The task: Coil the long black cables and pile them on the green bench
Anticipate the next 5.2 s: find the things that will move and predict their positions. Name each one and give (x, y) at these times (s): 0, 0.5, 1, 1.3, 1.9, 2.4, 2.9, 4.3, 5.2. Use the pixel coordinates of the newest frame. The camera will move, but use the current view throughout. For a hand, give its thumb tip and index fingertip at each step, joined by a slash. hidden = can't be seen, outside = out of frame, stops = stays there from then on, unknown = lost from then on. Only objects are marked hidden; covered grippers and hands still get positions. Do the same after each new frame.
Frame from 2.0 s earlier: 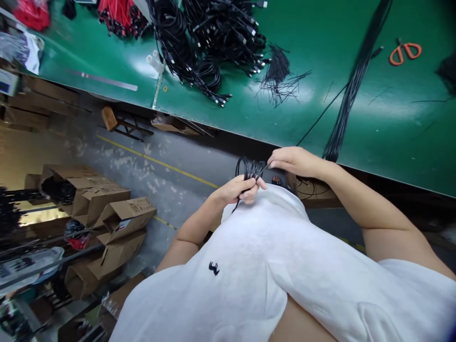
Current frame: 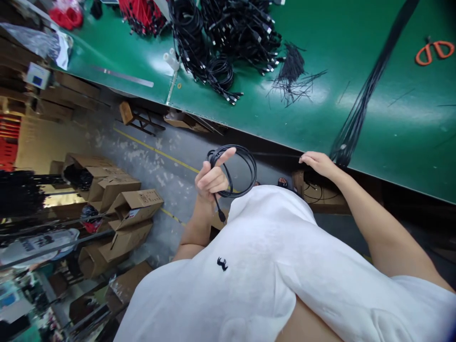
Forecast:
long black USB cable: (235, 171) (232, 167) (266, 189) (262, 177) (250, 178) (242, 154) (237, 146) (252, 130) (248, 135)
thin black twist tie: hidden hidden hidden hidden hidden hidden hidden (323, 110) (254, 142)
left hand: (210, 155)/(226, 150) (252, 170)/(257, 168) (275, 194)/(275, 201) (266, 172)/(266, 182) (250, 167)/(249, 178) (236, 152)/(240, 163) (230, 140)/(235, 155) (257, 129)/(258, 140) (252, 142)/(252, 145)
right hand: (299, 159)/(299, 165) (278, 189)/(282, 187) (268, 178)/(264, 179) (268, 170)/(270, 169) (254, 165)/(250, 161) (244, 160)/(250, 165) (261, 154)/(259, 153) (330, 114)/(327, 116) (255, 142)/(256, 147)

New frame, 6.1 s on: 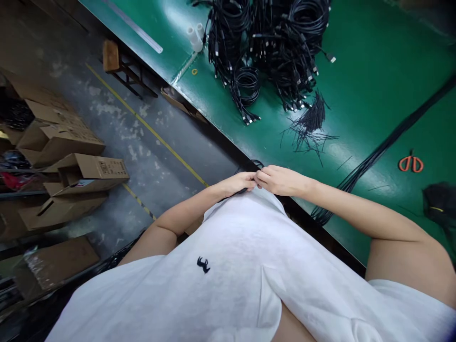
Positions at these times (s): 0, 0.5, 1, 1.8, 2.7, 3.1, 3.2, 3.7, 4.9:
long black USB cable: (254, 169) (252, 165) (266, 146) (263, 147) (284, 128) (262, 107) (258, 98) (251, 88) (250, 84)
left hand: (260, 186)/(257, 186) (259, 183)/(261, 182) (260, 151)/(268, 142) (270, 163)/(268, 156) (269, 141)/(268, 145) (255, 126)/(255, 133) (254, 121)/(253, 127) (251, 113)/(245, 103) (236, 160)/(240, 160)
right hand: (259, 183)/(261, 183) (261, 178)/(264, 179) (265, 147)/(263, 148) (269, 152)/(268, 153) (281, 154)/(283, 161) (278, 130)/(276, 132) (271, 122)/(272, 125) (266, 105)/(268, 102) unknown

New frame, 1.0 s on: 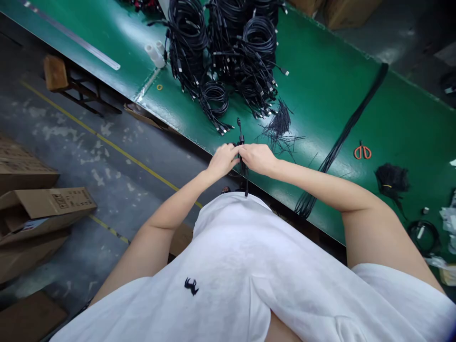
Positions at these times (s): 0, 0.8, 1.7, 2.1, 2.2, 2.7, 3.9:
long black USB cable: (242, 157) (240, 157) (254, 139) (232, 120) (227, 113) (221, 101) (218, 98)
left hand: (239, 159)/(245, 149) (250, 169)/(248, 162) (245, 149)/(245, 152) (230, 136)/(231, 142) (228, 132)/(228, 136) (225, 123)/(217, 113) (217, 170)/(221, 169)
right hand: (243, 155)/(241, 155) (247, 159)/(247, 159) (259, 159)/(261, 165) (252, 137)/(251, 139) (244, 130)/(247, 133) (238, 114)/(240, 111) unknown

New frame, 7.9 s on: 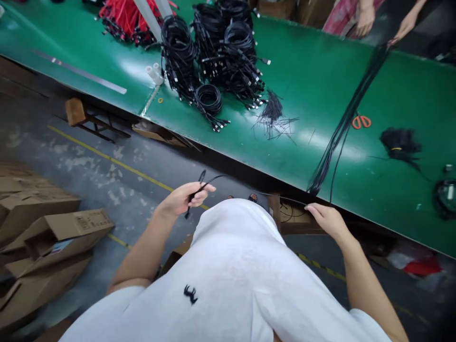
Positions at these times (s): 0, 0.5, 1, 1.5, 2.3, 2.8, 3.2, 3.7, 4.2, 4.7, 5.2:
long black USB cable: (203, 185) (252, 189) (241, 196) (203, 173) (244, 196) (225, 193) (226, 182) (248, 198) (205, 179) (238, 204) (230, 185)
left hand: (206, 185)/(215, 188) (248, 192)/(253, 200) (234, 183)/(238, 198) (188, 164)/(198, 159) (237, 179)/(241, 192) (211, 179)/(219, 185) (229, 172)/(235, 178) (251, 205)/(251, 216) (182, 159)/(197, 154) (222, 194)/(230, 204) (239, 193)/(241, 194)
right hand: (310, 206)/(307, 211) (273, 165)/(269, 174) (268, 175)/(264, 181) (298, 200)/(296, 206) (273, 167)/(268, 173) (277, 183)/(275, 187) (251, 221)/(256, 225) (264, 196)/(266, 202) (280, 195)/(278, 200) (278, 184)/(277, 191) (255, 208)/(252, 211)

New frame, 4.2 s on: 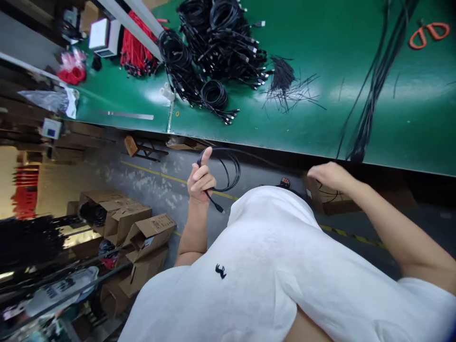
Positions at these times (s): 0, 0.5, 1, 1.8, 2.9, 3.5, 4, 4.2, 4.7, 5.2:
long black USB cable: (222, 170) (257, 187) (244, 171) (238, 167) (248, 187) (242, 178) (260, 166) (258, 163) (247, 164) (246, 147)
thin black twist tie: hidden hidden hidden hidden hidden hidden hidden hidden (286, 85) (281, 144)
left hand: (197, 157)/(209, 148) (237, 179)/(247, 188) (254, 176)/(259, 177) (248, 172)/(253, 172) (249, 183)/(250, 193) (241, 168)/(248, 186) (262, 159)/(267, 172) (259, 157)/(266, 170) (250, 159)/(257, 171) (253, 144)/(259, 153)
right hand: (306, 171)/(306, 178) (299, 159)/(301, 167) (273, 188)/(273, 192) (280, 193)/(285, 193) (253, 186)/(253, 185) (248, 183)/(243, 179) (263, 170)/(261, 170) (266, 151)/(263, 155) (288, 81)/(290, 83) (282, 142)/(281, 145)

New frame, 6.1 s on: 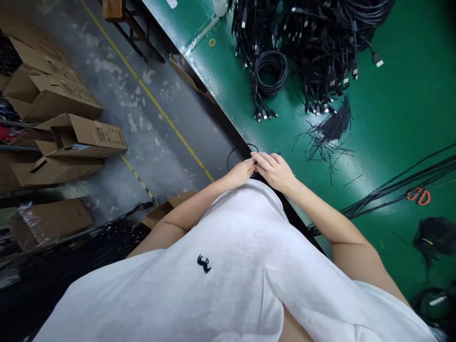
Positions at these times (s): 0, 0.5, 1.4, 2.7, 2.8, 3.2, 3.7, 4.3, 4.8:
long black USB cable: (244, 159) (253, 165) (270, 144) (278, 151) (281, 156) (239, 154) (221, 152) (224, 130) (241, 120)
left hand: (258, 166)/(262, 161) (260, 168)/(259, 168) (273, 153)/(275, 148) (277, 163)/(276, 161) (272, 159)/(270, 160) (233, 144)/(233, 151) (216, 147)/(217, 153) (215, 121)/(216, 126) (221, 109)/(226, 109)
right hand: (258, 170)/(252, 170) (257, 170)/(257, 170) (273, 153)/(272, 154) (270, 164)/(276, 172) (271, 167)/(273, 175) (289, 127)/(286, 133) (272, 104)/(275, 103) (323, 65)/(325, 80) (276, 87)/(273, 86)

